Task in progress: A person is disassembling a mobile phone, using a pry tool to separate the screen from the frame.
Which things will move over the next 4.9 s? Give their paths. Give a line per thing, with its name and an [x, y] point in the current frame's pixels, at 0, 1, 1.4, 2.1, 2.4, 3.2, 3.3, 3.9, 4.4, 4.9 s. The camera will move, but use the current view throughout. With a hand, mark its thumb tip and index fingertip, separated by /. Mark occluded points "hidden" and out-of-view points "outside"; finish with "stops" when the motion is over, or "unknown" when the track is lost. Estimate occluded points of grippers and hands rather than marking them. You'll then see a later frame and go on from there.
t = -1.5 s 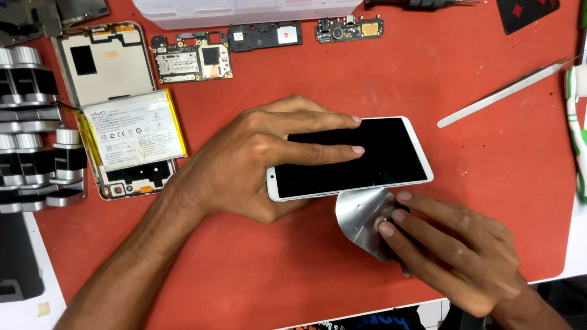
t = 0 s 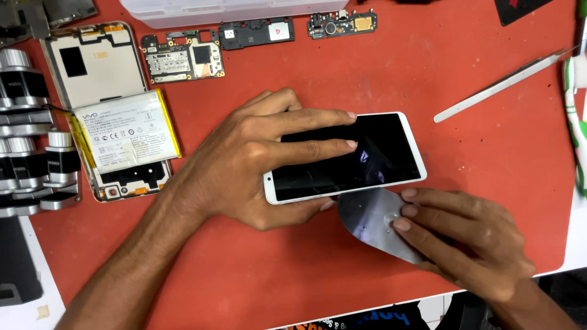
white phone screen and frame assembly: [345, 159] [345, 153] [345, 153] [347, 153] [347, 155] [353, 153] [354, 151] [359, 143] [354, 147] [358, 143]
thin shiny metal pry tool: [381, 224] [440, 191] [432, 195] [413, 196] [403, 204] [406, 210] [408, 209] [417, 201] [478, 191] [483, 169]
left hand: [333, 197]/[356, 147] [329, 190]/[356, 133] [332, 190]/[355, 134] [333, 193]/[348, 135] [333, 192]/[347, 137] [345, 196]/[353, 132] [348, 192]/[354, 128] [348, 178]/[357, 119] [342, 183]/[352, 124] [345, 181]/[364, 127]
right hand: [397, 229]/[395, 221] [434, 186]/[453, 186] [410, 189]/[447, 190] [419, 197]/[436, 187] [401, 199]/[414, 193] [428, 209]/[418, 204] [433, 206]/[419, 202] [441, 198]/[433, 190] [443, 165]/[463, 182] [450, 157]/[464, 167]

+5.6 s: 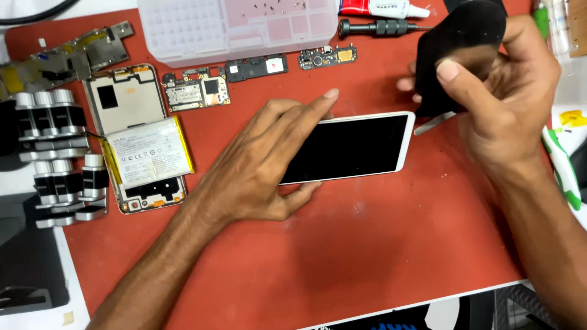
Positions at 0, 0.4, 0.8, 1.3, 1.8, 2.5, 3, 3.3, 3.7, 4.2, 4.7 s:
white phone screen and frame assembly: [339, 149] [352, 141] [358, 137] [356, 140] [354, 156] [356, 160] [357, 151] [353, 154] [351, 152] [346, 155] [340, 154]
thin shiny metal pry tool: [456, 60] [464, 142] [413, 171] [399, 189] [384, 198] [382, 216] [379, 199] [374, 191] [370, 168] [366, 177] [367, 179]
left hand: [320, 179]/[329, 97] [327, 152]/[342, 123] [321, 149]/[344, 136] [323, 159]/[337, 150] [323, 179]/[334, 170] [325, 186]/[340, 182] [330, 177]/[340, 171] [318, 169]/[325, 178] [319, 156]/[329, 152] [315, 159]/[330, 163] [316, 155]/[326, 151]
right hand: [442, 64]/[471, 50] [434, 115]/[446, 107] [417, 149]/[407, 145] [400, 171]/[394, 169] [398, 186]/[379, 183] [384, 202]/[382, 200] [392, 186]/[376, 185] [396, 188]/[373, 163] [370, 147]/[369, 141] [395, 168]/[364, 151] [378, 178]/[360, 160]

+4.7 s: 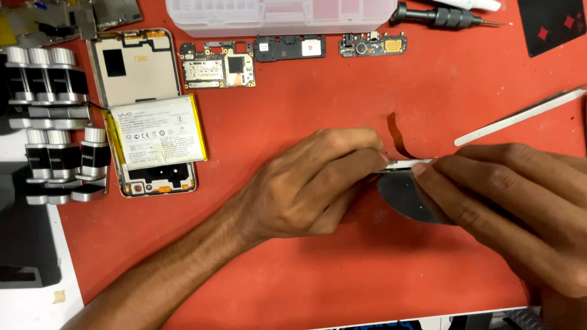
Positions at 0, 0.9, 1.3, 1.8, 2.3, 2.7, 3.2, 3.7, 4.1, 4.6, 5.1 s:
white phone screen and frame assembly: [397, 166] [391, 149] [391, 146] [389, 154] [394, 152] [395, 155] [396, 154] [395, 166] [399, 167] [395, 162] [394, 161]
thin shiny metal pry tool: [422, 197] [428, 185] [421, 185] [421, 184] [433, 166] [435, 165] [420, 188] [428, 177] [428, 188] [420, 198] [414, 184]
left hand: [365, 162]/[382, 160] [361, 147]/[364, 151] [353, 143]/[366, 148] [365, 158]/[363, 158] [364, 154]/[364, 156] [365, 154]/[367, 160] [375, 176]/[365, 157] [360, 163]/[362, 170] [357, 173]/[368, 170] [365, 172]/[369, 166] [346, 162]/[339, 186]
right hand: [436, 198]/[417, 175] [439, 166]/[430, 154] [421, 178]/[421, 161] [457, 190]/[425, 168] [424, 150]/[429, 143] [425, 156]/[430, 149] [431, 188]/[429, 167] [425, 159]/[427, 151] [424, 177]/[419, 166] [434, 205]/[426, 170] [434, 162]/[424, 160]

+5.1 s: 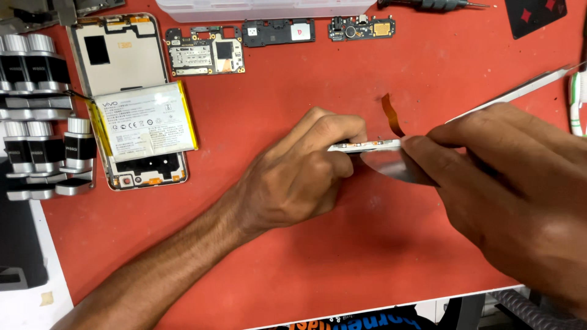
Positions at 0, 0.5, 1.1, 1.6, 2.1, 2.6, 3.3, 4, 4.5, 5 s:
white phone screen and frame assembly: [385, 145] [385, 152] [384, 155] [386, 155] [379, 151] [346, 148] [373, 137] [399, 129] [417, 131] [407, 150]
thin shiny metal pry tool: [405, 168] [410, 182] [406, 199] [409, 195] [393, 169] hidden hidden [457, 122] hidden hidden
left hand: [338, 148]/[333, 172] [347, 156]/[361, 159] [353, 168]/[367, 171] [357, 173]/[362, 180] [353, 147]/[379, 122] [363, 140]/[373, 95] [354, 127]/[378, 119] [365, 132]/[378, 123] [379, 136]/[386, 135] [392, 195]/[370, 224]
right hand: [424, 145]/[414, 144] [454, 155]/[411, 149] [417, 200]/[408, 163] [432, 184]/[410, 163] [400, 152]/[407, 158] [411, 123]/[364, 133] [431, 103]/[408, 131] [473, 126]/[461, 97] unknown

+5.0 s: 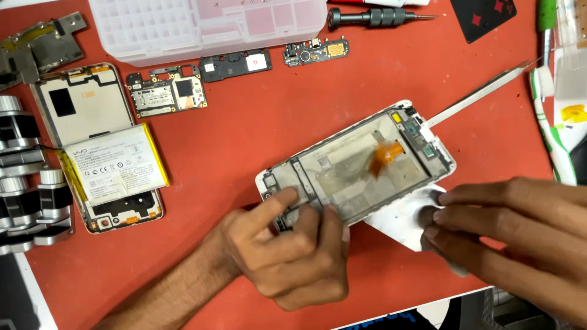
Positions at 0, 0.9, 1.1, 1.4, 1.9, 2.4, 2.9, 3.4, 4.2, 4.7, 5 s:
white phone screen and frame assembly: [356, 171] [333, 159] [335, 157] [338, 148] [343, 148] [344, 148] [343, 147] [345, 147] [346, 148] [349, 146] [356, 148]
thin shiny metal pry tool: hidden [378, 190] [379, 189] [379, 185] [385, 187] [382, 187] [383, 186] [390, 186] [403, 187] [409, 178] [411, 179]
left hand: [346, 216]/[327, 246] [336, 217]/[331, 206] [340, 212]/[329, 209] [351, 193]/[335, 200] [336, 174]/[331, 190] [328, 174]/[382, 139] [328, 175]/[382, 137] [327, 176]/[379, 135] [324, 174]/[377, 133] [326, 178]/[383, 141] [320, 197]/[375, 125]

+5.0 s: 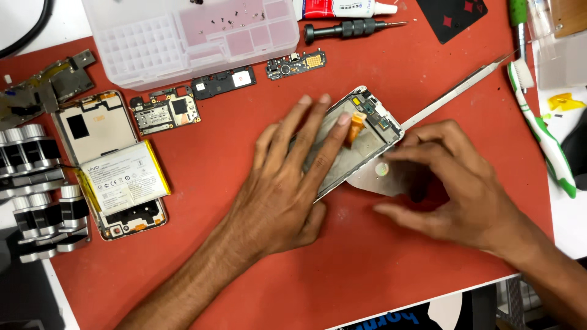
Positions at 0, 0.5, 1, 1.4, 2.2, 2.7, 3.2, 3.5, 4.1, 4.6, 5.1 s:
white phone screen and frame assembly: [335, 148] [328, 158] [307, 145] [307, 140] [300, 135] [302, 132] [312, 134] [312, 138] [311, 140] [301, 137] [307, 141]
thin shiny metal pry tool: [393, 175] [371, 195] [362, 167] [365, 162] [375, 151] [376, 149] [381, 146] [381, 145] [388, 141] [384, 142] [388, 137]
left hand: [308, 197]/[348, 126] [325, 197]/[324, 110] [318, 178]/[286, 99] [319, 172]/[279, 101] [313, 167]/[271, 98] [315, 166]/[272, 99] [328, 164]/[275, 104] [329, 165]/[274, 113] [323, 166]/[266, 111] [313, 166]/[264, 106] [329, 170]/[267, 117]
right hand: [384, 192]/[395, 160] [370, 180]/[371, 178] [345, 162]/[341, 170] [354, 152]/[351, 167] [374, 138]/[365, 151] [379, 132]/[378, 162] [386, 130]/[379, 142] [386, 129]/[378, 140] [395, 128]/[388, 134] [392, 130]/[388, 134] [396, 124]/[388, 132]

